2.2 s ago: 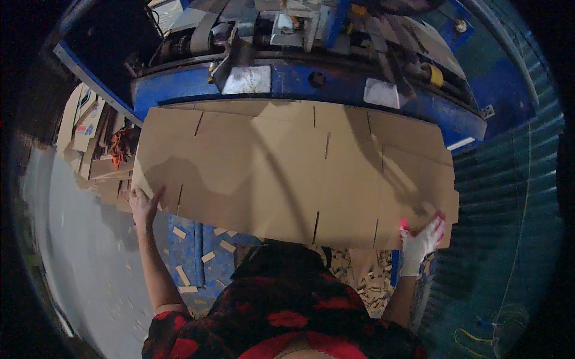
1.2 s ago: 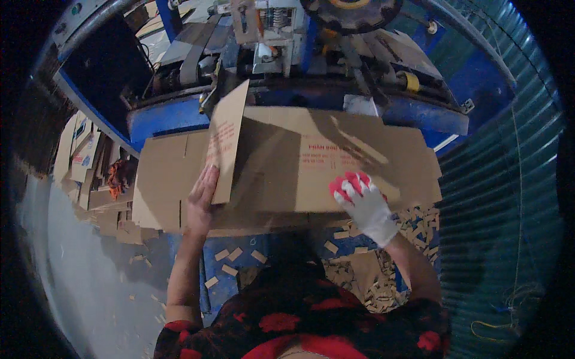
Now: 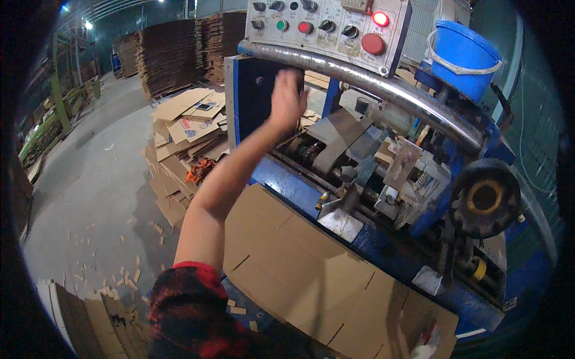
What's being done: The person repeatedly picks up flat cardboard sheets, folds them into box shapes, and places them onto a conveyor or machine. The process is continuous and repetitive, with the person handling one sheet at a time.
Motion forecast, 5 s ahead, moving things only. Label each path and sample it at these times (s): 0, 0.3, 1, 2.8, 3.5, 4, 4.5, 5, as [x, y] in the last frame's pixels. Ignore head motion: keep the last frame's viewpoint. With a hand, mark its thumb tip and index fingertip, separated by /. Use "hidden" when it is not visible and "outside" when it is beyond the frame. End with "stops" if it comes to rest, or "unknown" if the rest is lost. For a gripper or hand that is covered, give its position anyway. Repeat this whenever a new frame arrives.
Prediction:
brown cardboard box blank: [323, 278] [323, 278] [323, 278] [341, 308] [383, 254] [443, 226] hidden hidden
left hand: [306, 95]/[301, 82] [302, 48]/[288, 37] [285, 34]/[277, 27] [265, 289]/[280, 277] [319, 244]/[338, 230] [352, 215]/[355, 206] [310, 275]/[321, 257] [310, 272]/[321, 254]
right hand: [414, 341]/[435, 325] outside [415, 358]/outside outside/[355, 357] [401, 300]/[399, 285] [419, 263]/[420, 253] [457, 313]/[460, 318] outside

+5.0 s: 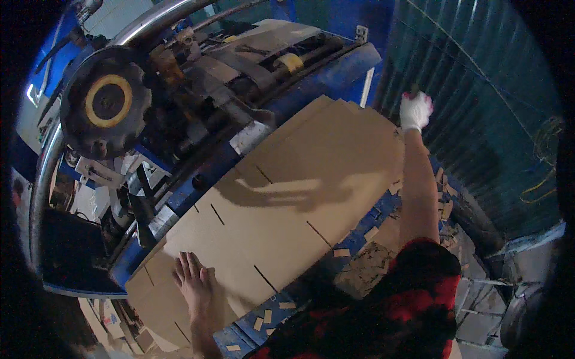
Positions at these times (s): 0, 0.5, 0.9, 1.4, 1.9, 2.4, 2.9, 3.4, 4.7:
brown cardboard box blank: [256, 220] [265, 238] [259, 235] [232, 257] [219, 256] [252, 249] [264, 245] [223, 188] hidden
brown cardboard box blank: hidden hidden hidden hidden hidden hidden [167, 325] [167, 325] [250, 272]
left hand: [203, 270]/[188, 255] [226, 272]/[206, 256] [220, 285]/[199, 269] [195, 336]/[183, 346] [177, 347]/[172, 349] [185, 344]/[184, 335] [215, 333]/[195, 321] [185, 268]/[171, 249] [184, 345]/[170, 350]
right hand: [399, 95]/[413, 96] [406, 163]/[416, 143] [370, 191]/[372, 176] [363, 203]/[362, 201] [270, 238]/[267, 224] [392, 195]/[392, 180] [357, 236]/[354, 217] [280, 194]/[261, 192] [409, 194]/[425, 174]

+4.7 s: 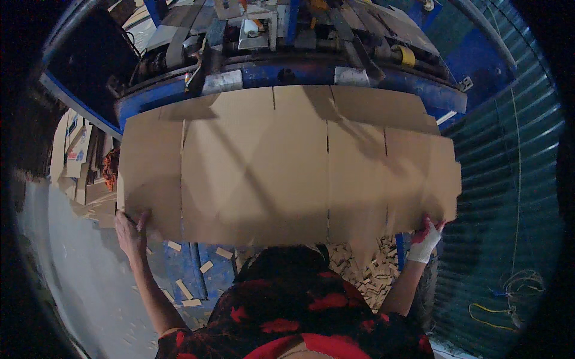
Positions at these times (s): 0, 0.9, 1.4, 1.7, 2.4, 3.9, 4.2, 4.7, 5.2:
brown cardboard box blank: [292, 175] [288, 100] [310, 36] hidden hidden hidden hidden hidden hidden
brown cardboard box blank: hidden [287, 139] [287, 139] [287, 139] [287, 139] [287, 124] [287, 87] [279, 58] hidden
left hand: [144, 214]/[124, 211] [214, 140]/[214, 111] [222, 76]/[227, 58] [159, 162]/[150, 149] [124, 181]/[110, 183] [208, 173]/[207, 142] [218, 118]/[221, 94] [222, 94]/[225, 67] [164, 159]/[144, 153]
right hand: [430, 213]/[447, 209] [335, 145]/[320, 132] [328, 65]/[322, 52] [417, 125]/[432, 115] [444, 169]/[455, 168] [362, 174]/[344, 156] [348, 120]/[333, 105] [347, 84]/[345, 69] [373, 157]/[385, 135]

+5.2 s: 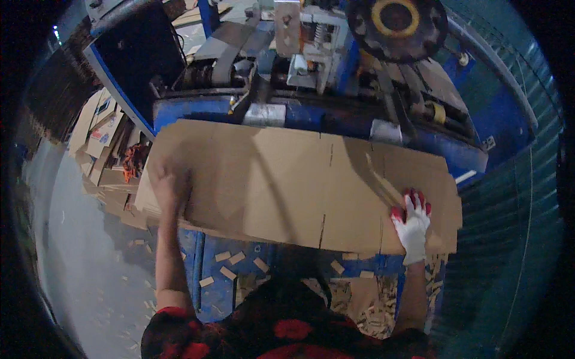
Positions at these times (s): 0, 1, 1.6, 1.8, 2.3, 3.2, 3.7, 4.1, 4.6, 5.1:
brown cardboard box blank: [301, 188] [282, 193] [322, 165] [325, 144] [336, 91] hidden hidden hidden hidden hidden
brown cardboard box blank: hidden [323, 220] [323, 220] [323, 220] [323, 220] [350, 223] [333, 224] [339, 141] [339, 109] [358, 82]
left hand: [192, 172]/[173, 160] [164, 201]/[148, 199] [235, 191]/[243, 168] [255, 159]/[264, 138] [280, 102]/[279, 82] [153, 195]/[132, 182] [216, 218]/[217, 196] [251, 155]/[261, 131] [265, 111]/[274, 92] [267, 93]/[268, 76]
right hand: [393, 211]/[408, 191] [335, 271]/[332, 250] [364, 221]/[358, 205] [364, 195]/[356, 180] [365, 119]/[361, 107] [429, 265]/[443, 260] [353, 262]/[342, 247] [370, 187]/[357, 174] [375, 135]/[360, 122] [372, 112]/[371, 104]

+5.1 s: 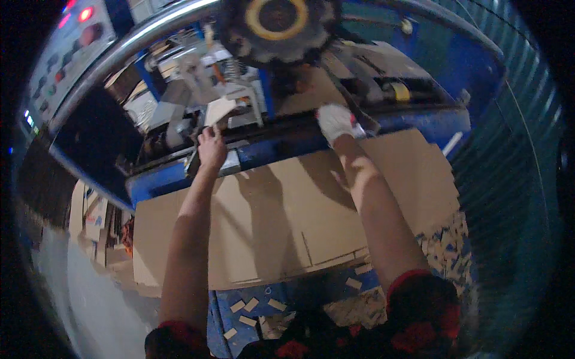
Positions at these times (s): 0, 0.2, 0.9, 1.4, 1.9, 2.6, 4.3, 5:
brown cardboard box blank: [287, 215] [287, 215] [323, 232] [287, 240] [288, 169] hidden hidden hidden
brown cardboard box blank: hidden hidden hidden [298, 225] [298, 225] [298, 225] [298, 225] [295, 209]
left hand: [219, 142]/[215, 125] [206, 179]/[204, 162] [157, 267]/[141, 265] [201, 279]/[200, 257] [215, 210]/[213, 189] [188, 197]/[183, 183] [144, 256]/[129, 254] [146, 278]/[149, 269]
right hand: [326, 121]/[323, 114] [339, 142]/[342, 124] [451, 254]/[463, 248] [348, 284]/[330, 268] [345, 198]/[325, 189] [375, 129]/[379, 117] [459, 194]/[463, 192] [451, 211]/[459, 205]

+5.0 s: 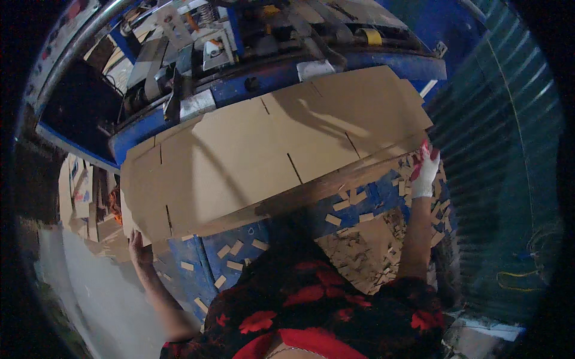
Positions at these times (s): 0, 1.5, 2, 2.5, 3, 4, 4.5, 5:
brown cardboard box blank: [270, 144] [261, 87] hidden hidden hidden hidden hidden hidden
brown cardboard box blank: hidden [253, 149] [253, 149] [247, 171] [249, 167] [253, 170] [246, 139] [258, 109]
left hand: [135, 232]/[137, 223] [203, 120]/[205, 101] [193, 137]/[182, 123] [154, 228]/[132, 232] [149, 221]/[137, 211] [187, 234]/[176, 212] [163, 172]/[158, 145] [195, 164]/[194, 138]
right hand: [423, 147]/[432, 143] [320, 96]/[304, 86] [325, 86]/[320, 66] [417, 172]/[441, 165] [419, 167]/[446, 156] [330, 221]/[314, 195] [320, 182]/[308, 160] [323, 143]/[308, 131]

